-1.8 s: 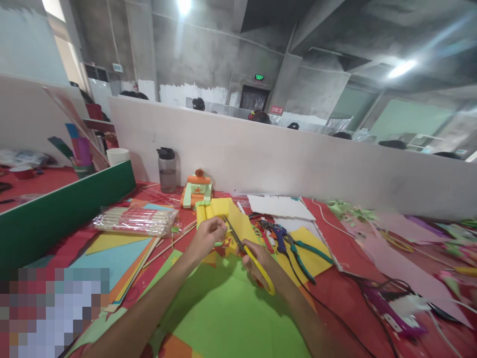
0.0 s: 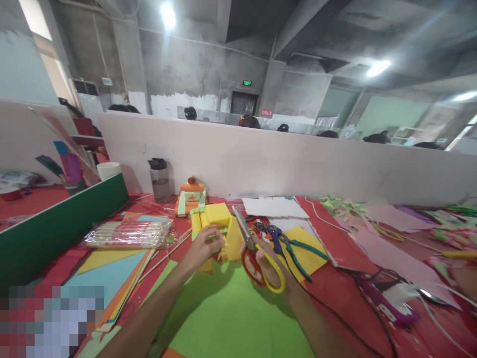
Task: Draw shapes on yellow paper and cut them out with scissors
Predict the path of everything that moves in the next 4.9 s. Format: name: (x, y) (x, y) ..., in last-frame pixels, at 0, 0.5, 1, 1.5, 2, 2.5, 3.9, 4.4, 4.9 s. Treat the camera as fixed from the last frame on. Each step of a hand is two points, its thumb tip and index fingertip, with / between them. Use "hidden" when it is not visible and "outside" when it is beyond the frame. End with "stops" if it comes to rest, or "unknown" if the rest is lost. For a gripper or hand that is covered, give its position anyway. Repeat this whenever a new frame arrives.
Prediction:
yellow and red handled scissors: (253, 249) (272, 239) (275, 237) (268, 236) (260, 245) (250, 246) (255, 240) (254, 241) (246, 241)
large yellow paper sheet: (234, 240) (234, 240) (231, 238) (244, 295) (252, 301) stops
small yellow paper cutout: (221, 241) (235, 268) (225, 243) (227, 254) (229, 248) (235, 253) (237, 244) (235, 244) (225, 234)
left hand: (228, 239)/(224, 244) (236, 270)/(236, 267) (223, 235)/(219, 239) (228, 254)/(225, 255) (232, 247)/(227, 254) (240, 259)/(234, 261) (237, 244)/(233, 250) (235, 245)/(232, 252) (227, 234)/(222, 240)
right hand: (259, 251)/(243, 252) (271, 225)/(257, 231) (276, 224)/(261, 233) (261, 229)/(257, 233) (253, 249)/(254, 241) (236, 258)/(239, 245) (240, 243)/(246, 236) (239, 243)/(245, 236) (235, 248)/(239, 241)

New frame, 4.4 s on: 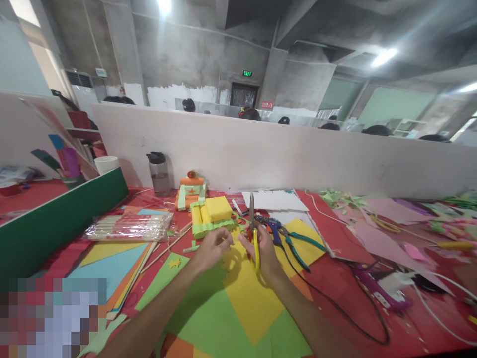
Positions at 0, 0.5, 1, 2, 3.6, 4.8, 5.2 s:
yellow and red handled scissors: (253, 234) (246, 234) (241, 246) stops
small yellow paper cutout: (235, 237) (225, 227) (219, 222) (221, 225) (222, 225) (224, 227) (225, 228)
left hand: (235, 237)/(232, 244) (226, 227)/(222, 232) (219, 221)/(216, 227) (222, 225)/(220, 231) (223, 223)/(220, 230) stops
right hand: (239, 235)/(245, 229) (235, 240)/(238, 233) (232, 250)/(234, 247) (233, 251)/(235, 249) (231, 250)/(234, 250) (232, 244)/(232, 249) (231, 244)/(231, 251)

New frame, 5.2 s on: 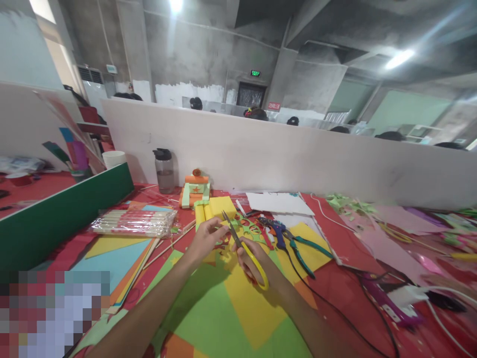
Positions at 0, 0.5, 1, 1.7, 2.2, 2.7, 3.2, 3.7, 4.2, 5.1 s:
yellow and red handled scissors: (243, 248) (254, 236) (251, 237) (249, 240) (250, 240) (251, 238) (243, 245) stops
small yellow paper cutout: (230, 229) (238, 243) (237, 243) (237, 243) (238, 243) (232, 235) (229, 228) (224, 222) (222, 221) (227, 223)
left hand: (232, 225)/(225, 231) (242, 248)/(237, 254) (240, 247)/(234, 251) (239, 241)/(236, 247) (239, 241)/(236, 247) (236, 234)/(230, 240) (230, 224)/(226, 233) (225, 218)/(223, 227) (223, 218)/(221, 227) (230, 223)/(227, 233)
right hand: (235, 245)/(235, 252) (240, 241)/(246, 233) (238, 244)/(244, 236) (236, 248)/(240, 238) (236, 245)/(241, 237) (238, 244)/(242, 235) (233, 254)/(236, 245) (235, 250)/(234, 252) stops

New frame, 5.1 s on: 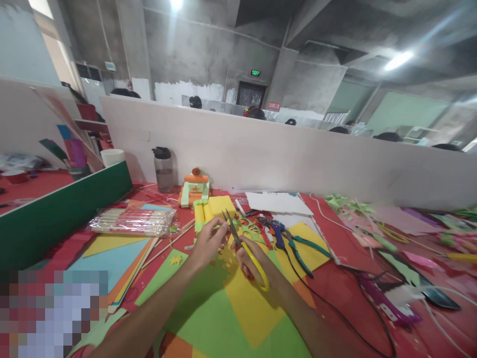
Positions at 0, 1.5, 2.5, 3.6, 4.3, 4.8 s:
yellow and red handled scissors: (243, 248) hidden (256, 235) (242, 243) (241, 248) (241, 248)
small yellow paper cutout: (227, 223) (228, 223) (239, 237) (223, 221) stops
left hand: (229, 222)/(227, 232) (230, 223)/(226, 231) (240, 240)/(236, 245) (223, 219)/(221, 225) (227, 221)/(223, 229) (227, 222)/(223, 229)

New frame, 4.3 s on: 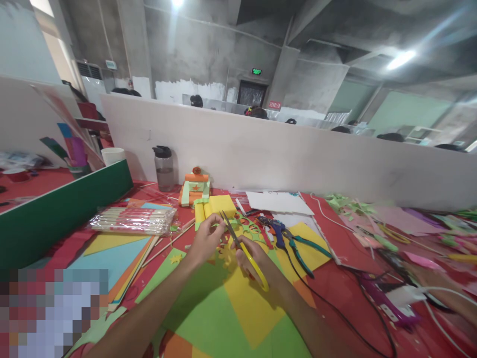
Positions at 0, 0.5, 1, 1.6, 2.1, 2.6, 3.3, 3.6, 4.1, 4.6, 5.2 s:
yellow and red handled scissors: (241, 248) (241, 247) (241, 247) (242, 247) (242, 247) (242, 246) (242, 246) (249, 242) (249, 242) (248, 242) (257, 236)
left hand: (228, 220)/(223, 228) (227, 221)/(223, 228) (228, 221)/(223, 228) (229, 223)/(225, 231) (229, 221)/(226, 233) (229, 221)/(227, 232) (229, 221)/(228, 232) (227, 219)/(224, 229) (186, 249)/(185, 252) (169, 260)/(172, 257) (195, 249)/(196, 248)
right hand: (231, 252)/(234, 251) (232, 250)/(234, 251) (234, 247)/(234, 252) (235, 246)/(234, 251) (238, 249)/(232, 250) (239, 248)/(234, 251) (236, 245)/(235, 251) (243, 237)/(240, 242) (241, 241)/(239, 243) (242, 239)/(238, 244) (248, 233)/(246, 237)

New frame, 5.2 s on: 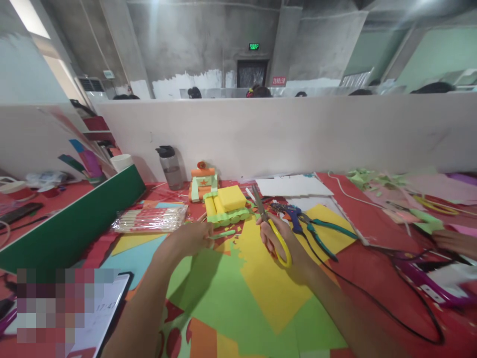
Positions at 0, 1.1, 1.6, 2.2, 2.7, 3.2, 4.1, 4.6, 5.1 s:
yellow and red handled scissors: (269, 225) (277, 219) (277, 215) (284, 237) (286, 243) (288, 243) (301, 245) stops
large yellow paper sheet: (271, 279) (270, 274) (265, 271) (258, 298) (261, 303) stops
light green paper roll: (223, 234) (223, 234) (223, 234) (223, 234) (223, 234) (228, 235) (254, 229) (260, 241) (268, 231)
left hand: (208, 243)/(209, 241) (248, 248)/(246, 244) (250, 243)/(252, 229) (240, 262)/(244, 248) (218, 226)/(220, 228) (215, 230)/(216, 227) (241, 235)/(239, 238) (252, 243)/(250, 244) (235, 252)/(235, 249)
right hand: (258, 223)/(258, 226) (267, 220)/(266, 210) (271, 219)/(271, 209) (286, 237)/(279, 229) (291, 247)/(280, 236) (293, 246)/(283, 239) (251, 238)/(247, 227) (251, 231)/(243, 225) (263, 225)/(255, 223)

